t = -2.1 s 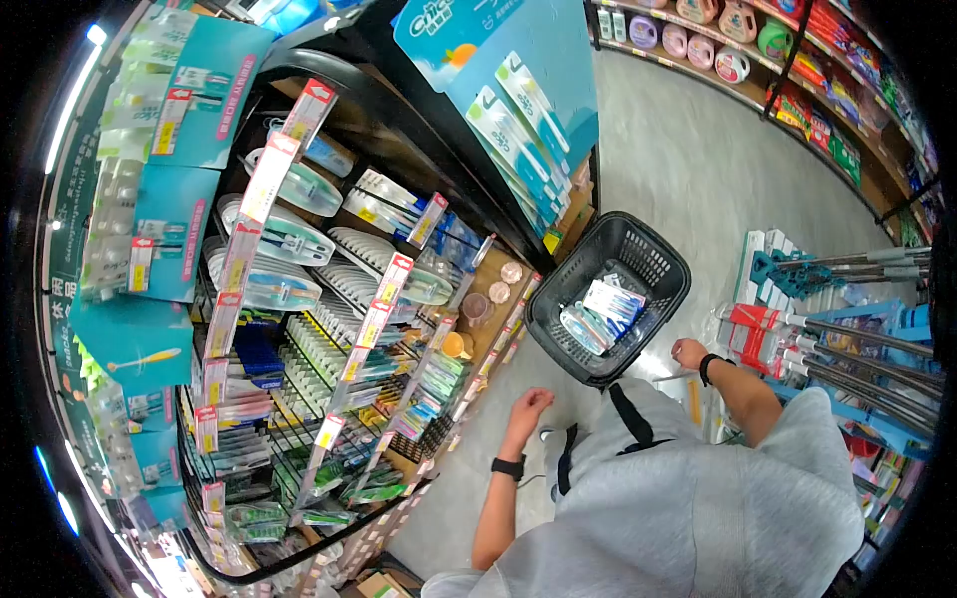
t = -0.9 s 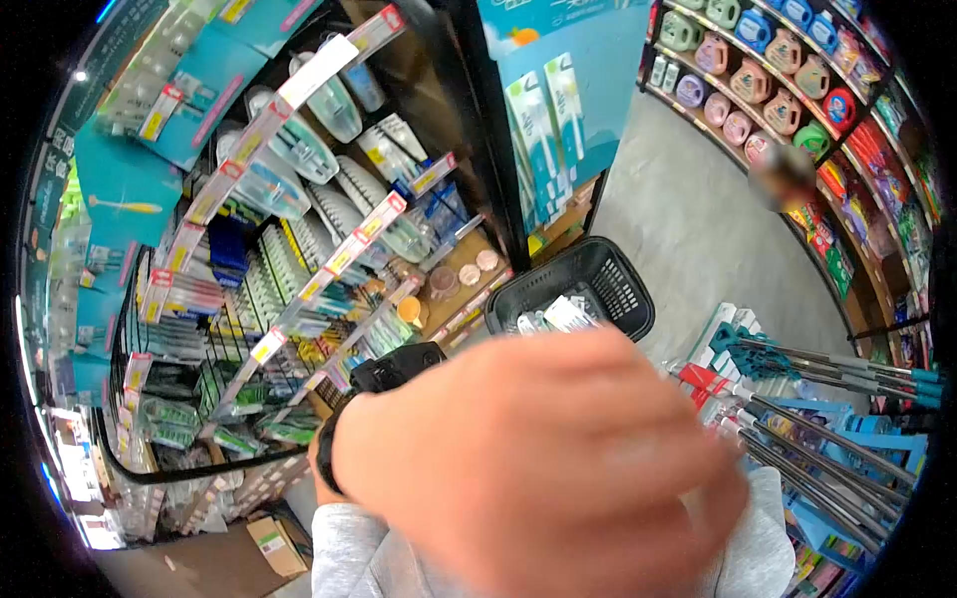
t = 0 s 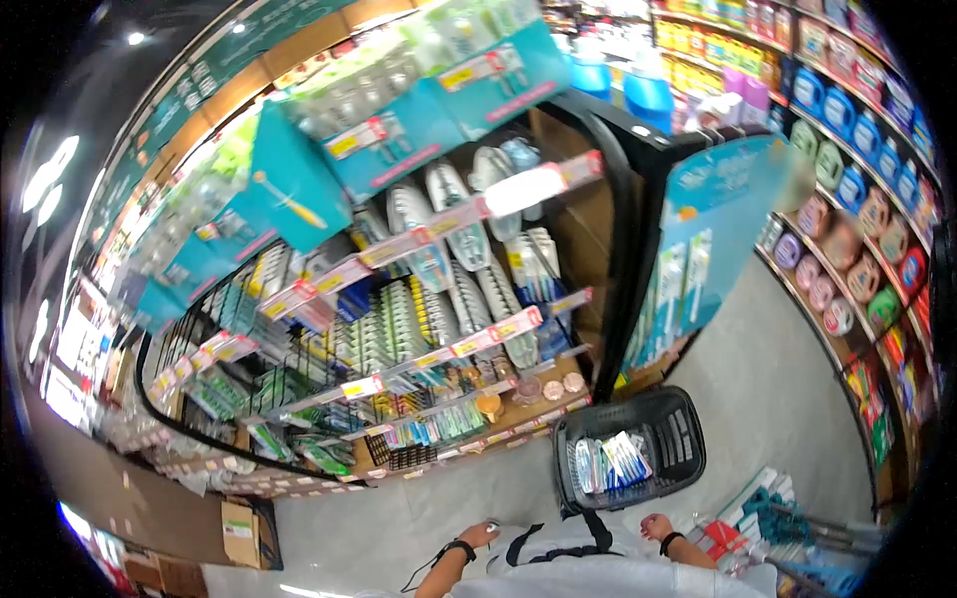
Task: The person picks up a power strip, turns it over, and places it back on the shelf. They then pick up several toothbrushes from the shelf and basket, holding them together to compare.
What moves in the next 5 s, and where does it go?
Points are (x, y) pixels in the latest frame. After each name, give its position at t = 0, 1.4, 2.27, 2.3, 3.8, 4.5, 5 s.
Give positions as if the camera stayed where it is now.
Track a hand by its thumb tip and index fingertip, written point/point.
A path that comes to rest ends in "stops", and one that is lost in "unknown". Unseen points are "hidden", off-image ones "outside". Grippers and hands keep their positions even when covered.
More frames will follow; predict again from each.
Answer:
left hand: (502, 533)/(493, 525) (411, 567)/(417, 569) (403, 581)/(410, 584) (401, 580)/(408, 583) (358, 565)/(361, 569) (300, 532)/(303, 534) (307, 554)/(310, 556)
right hand: (644, 523)/(641, 528) (510, 510)/(512, 508) (472, 504)/(475, 501) (468, 503)/(471, 501) (418, 482)/(420, 484) (335, 476)/(339, 475) (185, 398)/(189, 382)

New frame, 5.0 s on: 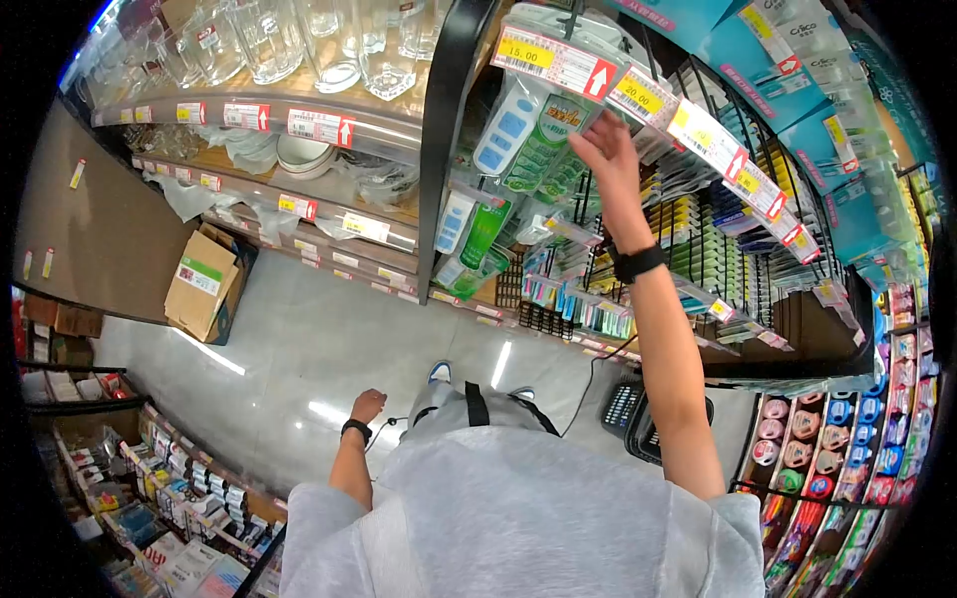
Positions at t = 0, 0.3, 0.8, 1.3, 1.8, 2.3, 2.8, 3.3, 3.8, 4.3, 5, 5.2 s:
white power strip in green and clear packaging: (531, 132) (528, 133) (533, 142) (539, 153) (525, 182) (517, 226) (431, 290) (425, 285) (433, 292) (436, 298) (443, 305) (444, 307)
left hand: (383, 398)/(382, 400) (380, 396)/(378, 400) (380, 393)/(379, 396) (382, 397)/(381, 400) (387, 348)/(386, 348) (461, 313)/(422, 252) (406, 288)/(479, 282) (425, 287)/(493, 300) (427, 286)/(496, 298) (422, 294)/(487, 299) unknown
right hand: (578, 136)/(590, 114) (541, 128)/(558, 112) (556, 125)/(566, 111) (574, 119)/(574, 108) (564, 155)/(555, 142) (529, 235)/(533, 215) (429, 408)/(423, 330) (434, 426)/(411, 377) (443, 419)/(420, 382) (448, 427)/(426, 389) (445, 450)/(430, 407) (447, 461)/(433, 413)

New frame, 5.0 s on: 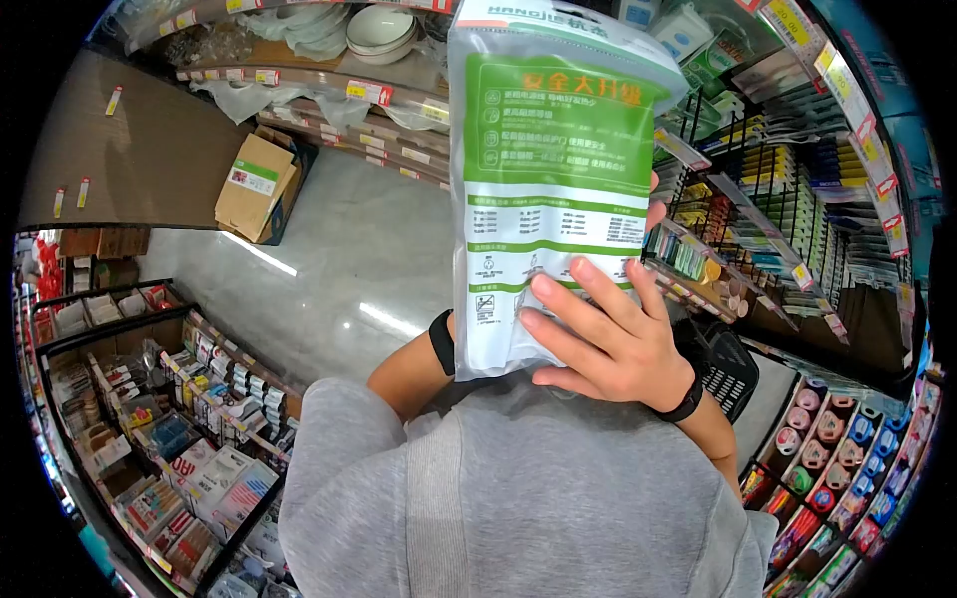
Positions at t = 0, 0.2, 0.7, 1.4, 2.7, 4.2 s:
white power strip in green and clear packaging: (556, 194) (557, 197) (573, 194) (596, 189) (619, 233) (623, 247)
right hand: (540, 372)/(534, 316) (540, 386)/(537, 324) (555, 303)/(565, 167) (518, 361)/(504, 289) (757, 203)/(732, 175) (733, 176)/(714, 171)

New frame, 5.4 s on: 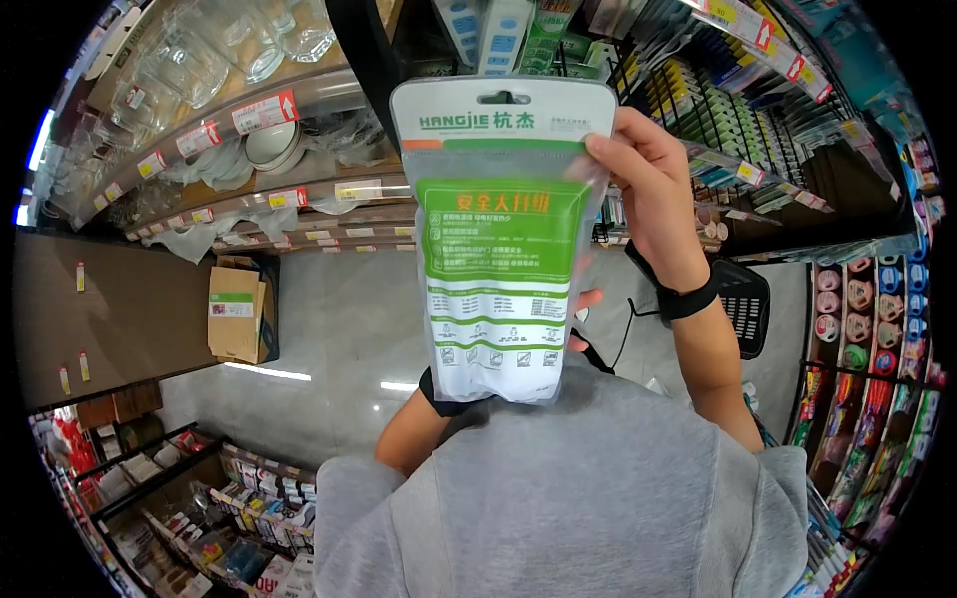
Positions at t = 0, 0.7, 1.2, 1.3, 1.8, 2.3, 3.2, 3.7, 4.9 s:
white power strip in green and clear packaging: (501, 251) (509, 253) (505, 251) (504, 251) (499, 247) (469, 242) (469, 246) (478, 247) (497, 241)
left hand: (464, 253)/(559, 244) (483, 262)/(562, 250) (477, 263)/(558, 245) unknown
right hand: (597, 141)/(580, 132) (656, 112)/(648, 108) (663, 269)/(736, 238) (659, 275)/(730, 236) (649, 216)/(683, 176) (582, 209)/(586, 212) (535, 348)/(528, 346) (539, 347)/(532, 352) (551, 326)/(533, 294)

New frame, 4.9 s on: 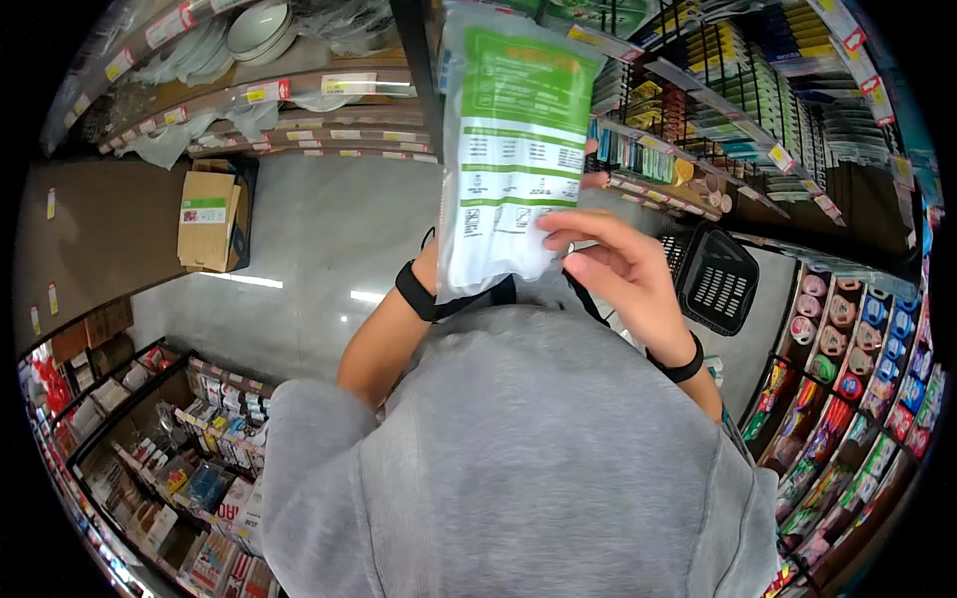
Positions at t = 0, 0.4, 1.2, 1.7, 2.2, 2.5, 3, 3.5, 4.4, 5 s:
white power strip in green and clear packaging: (516, 149) (494, 140) (475, 132) (505, 139) (544, 143) (548, 139) (553, 137) (561, 131) (563, 145) (558, 126)
left hand: (496, 135)/(570, 128) (474, 130)/(546, 118) (453, 117)/(537, 102) (479, 120)/(523, 129) (508, 176)/(469, 104) (507, 176)/(504, 138) (511, 196)/(512, 146) (508, 219)/(504, 154) (503, 239)/(497, 164) (511, 203)/(507, 146)
right hand: (570, 268)/(553, 224) (568, 255)/(548, 206) (561, 262)/(537, 202) (546, 248)/(547, 167) (572, 198)/(570, 159) (583, 192)/(580, 149) (587, 211)/(582, 157) (586, 225)/(583, 171) (584, 228)/(584, 178) (585, 207)/(576, 158)

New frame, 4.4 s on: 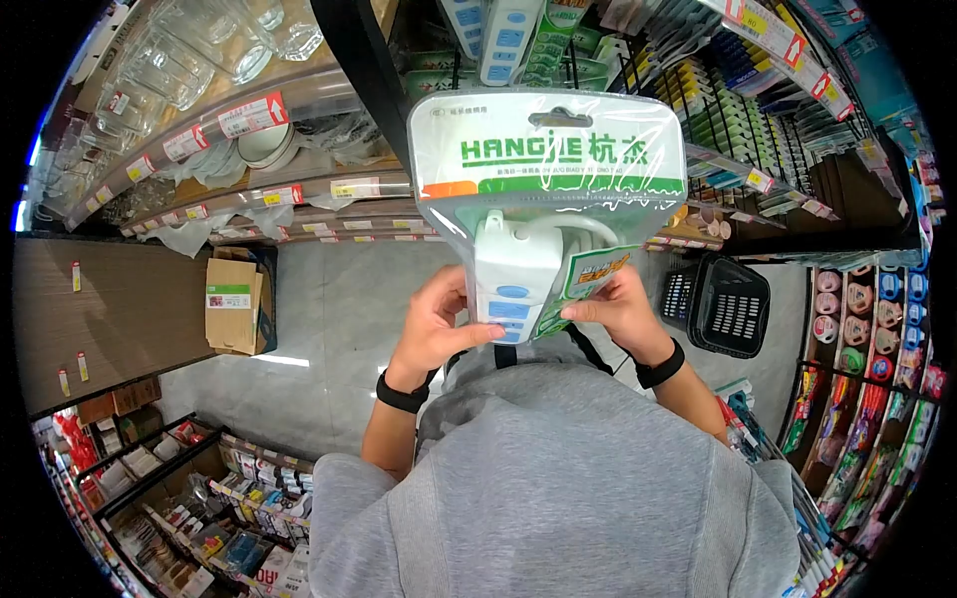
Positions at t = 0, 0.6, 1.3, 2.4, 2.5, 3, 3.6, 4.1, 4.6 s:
white power strip in green and clear packaging: (538, 247) (532, 232) (515, 256) (514, 268) (513, 268) (511, 276) (500, 282) (517, 279) (553, 232)
left hand: (499, 334)/(487, 272) (500, 306)/(493, 256) (462, 262)/(482, 243) (485, 270)/(496, 250) (484, 270)/(494, 250) (472, 279)/(487, 260) (472, 279)/(481, 257) (457, 254)/(489, 247) (493, 329)/(503, 330)
right hand: (565, 313)/(561, 270) (562, 298)/(552, 254) (560, 317)/(546, 275) (550, 334)/(542, 291) (550, 333)/(542, 290) (555, 333)/(543, 296) (544, 336)/(530, 298) (560, 319)/(547, 282) (587, 269)/(581, 236)

